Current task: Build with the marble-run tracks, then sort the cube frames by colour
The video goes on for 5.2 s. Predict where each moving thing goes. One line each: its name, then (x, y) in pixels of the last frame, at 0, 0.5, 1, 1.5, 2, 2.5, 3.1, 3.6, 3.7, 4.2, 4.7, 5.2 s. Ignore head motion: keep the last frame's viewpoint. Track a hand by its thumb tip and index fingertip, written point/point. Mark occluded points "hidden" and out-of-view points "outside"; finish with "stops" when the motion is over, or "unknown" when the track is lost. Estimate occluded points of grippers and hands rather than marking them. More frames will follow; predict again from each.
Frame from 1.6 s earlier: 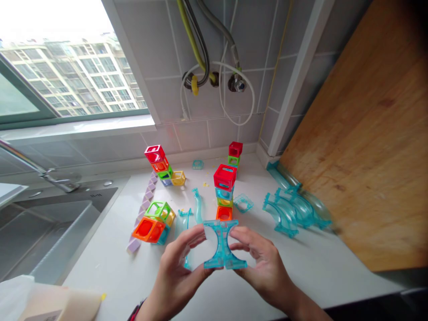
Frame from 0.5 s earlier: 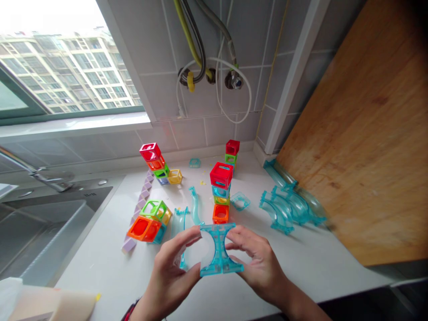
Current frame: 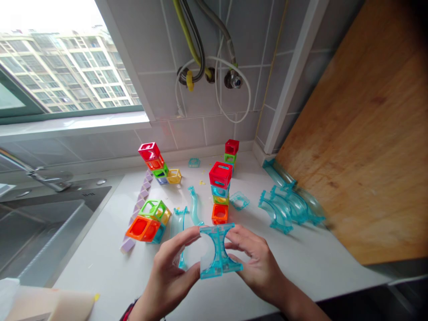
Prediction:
pair of clear teal straight tracks: (219, 251) (220, 246) (216, 236) (210, 234) (209, 239) (219, 236) (258, 234) (262, 165) (259, 165) (259, 171) (261, 173) (264, 172)
left hand: (202, 259)/(196, 231) (204, 257)/(197, 230) (214, 260)/(202, 224) (213, 247)/(212, 216) (200, 236)/(208, 229) (216, 244)/(212, 234) (215, 241)/(219, 230) (224, 256)/(228, 259) stops
right hand: (223, 261)/(219, 231) (222, 261)/(218, 230) (223, 259)/(217, 232) (223, 259)/(216, 237) (225, 260)/(213, 241) (222, 248)/(220, 242) (254, 238)/(269, 249) (257, 162)/(263, 162) (253, 164)/(258, 160) (258, 176)/(262, 171) (260, 179)/(263, 175) (263, 180)/(266, 176)

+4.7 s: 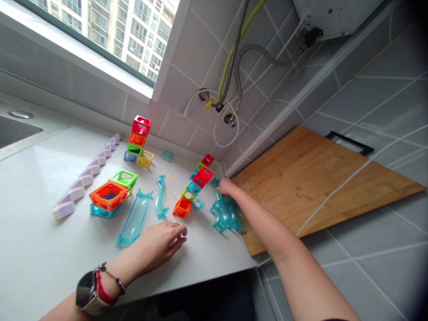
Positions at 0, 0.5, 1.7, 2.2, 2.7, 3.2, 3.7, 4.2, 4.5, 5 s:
left hand: (183, 238)/(180, 243) (183, 238)/(181, 243) (183, 238)/(180, 243) (183, 238)/(180, 242) (183, 238)/(180, 242) (183, 238)/(180, 242) (183, 238)/(180, 243) (183, 237)/(179, 243) (182, 238)/(180, 242) (182, 227)/(185, 231)
right hand: (216, 193)/(218, 192) (217, 195)/(219, 193) (219, 191)/(222, 193) (221, 190)/(225, 196) (220, 196)/(222, 196) (219, 195)/(223, 197) (219, 196)/(223, 199) (219, 188)/(221, 192) (207, 189)/(213, 169) (199, 184)/(203, 174)

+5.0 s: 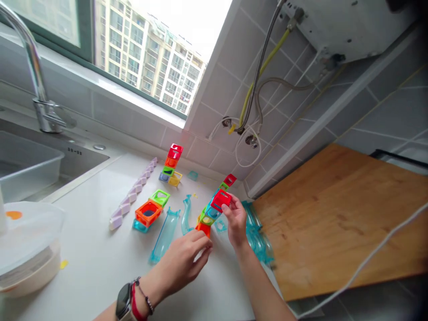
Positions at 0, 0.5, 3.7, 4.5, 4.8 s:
red cube frame: (222, 201) (205, 219) (229, 215) (229, 214) (235, 213)
red cube frame: (175, 152) (175, 152) (175, 148) (203, 179) (227, 206)
teal, green, yellow and orange cube tower: (207, 220) (204, 245) (211, 221) stops
left hand: (208, 248)/(211, 253) (205, 236)/(203, 210) (180, 150)/(175, 143) unknown
right hand: (224, 204)/(227, 195) (228, 226)/(226, 207) (281, 226)/(262, 214) (279, 225)/(260, 213) (289, 237)/(274, 213)

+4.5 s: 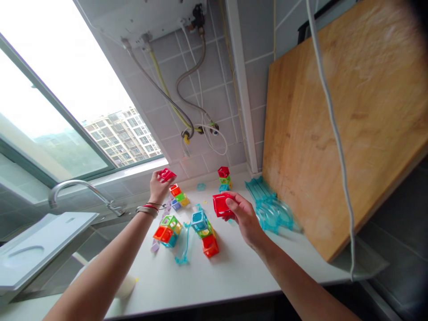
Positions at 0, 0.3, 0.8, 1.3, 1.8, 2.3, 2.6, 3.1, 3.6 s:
red cube frame: (224, 205) (221, 203) (195, 249) (195, 252) (198, 256) (196, 258) (197, 239) (188, 254) (152, 270)
red cube frame: (167, 199) (167, 213) (164, 252) (172, 262) (170, 269) (169, 270) (175, 246) (175, 259) (148, 274)
right hand: (227, 199)/(222, 195) (225, 208)/(221, 192) (206, 277)/(196, 234) (206, 278)/(193, 236) (208, 282)/(194, 238) (207, 288)/(192, 238) (205, 262)/(196, 223) (218, 202)/(217, 197) (217, 186)/(220, 179)

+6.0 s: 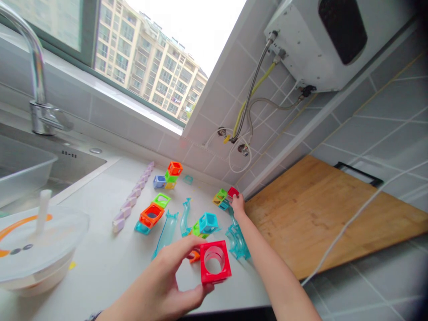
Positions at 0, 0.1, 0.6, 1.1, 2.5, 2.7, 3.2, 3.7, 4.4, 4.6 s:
red cube frame: (214, 265) (214, 265) (201, 249) (206, 265) (216, 283) (216, 283) (216, 287) (216, 289) (211, 287) (212, 289)
red cube frame: (215, 261) (215, 260) (206, 244) (212, 246) (197, 303) (198, 318) outside outside (196, 299) (197, 302)
red cube frame: hidden (232, 194) (239, 200) (249, 239) (237, 261) (235, 262) (234, 265) (233, 267) (235, 276) (237, 278)
left hand: (201, 280)/(207, 249) (201, 281)/(207, 251) (199, 259)/(203, 232) (205, 262)/(208, 234) (214, 257)/(218, 252) (228, 291)/(226, 259) (231, 288)/(232, 272) (233, 291)/(232, 279) (229, 307)/(226, 275) (232, 309)/(227, 279)

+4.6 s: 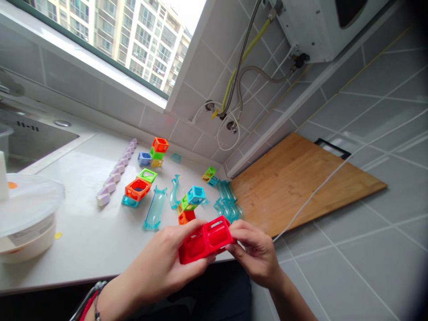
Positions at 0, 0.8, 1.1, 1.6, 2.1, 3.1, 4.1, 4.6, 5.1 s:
red cube frame: (196, 243) (198, 247) (212, 237) (221, 236) (220, 243) (230, 220) (194, 156) (189, 153) (186, 153)
red cube frame: (183, 253) (185, 254) (189, 241) (197, 240) (195, 248) (211, 224) (191, 161) (185, 159) (183, 158)
red cube frame: (218, 234) (221, 243) (234, 234) (241, 234) (240, 240) (250, 215) (198, 150) (193, 148) hidden
left hand: (213, 255)/(210, 236) (201, 262)/(210, 232) (199, 255)/(205, 221) (201, 252)/(209, 227) (199, 257)/(210, 230) (214, 249)/(207, 211) unknown
right hand: (228, 247)/(223, 248) (225, 253)/(231, 225) (231, 248)/(232, 221) (238, 248)/(241, 220) (234, 253)/(237, 226) (247, 224)/(246, 201) (195, 152)/(197, 149) (190, 150)/(191, 146) (179, 146)/(176, 136)

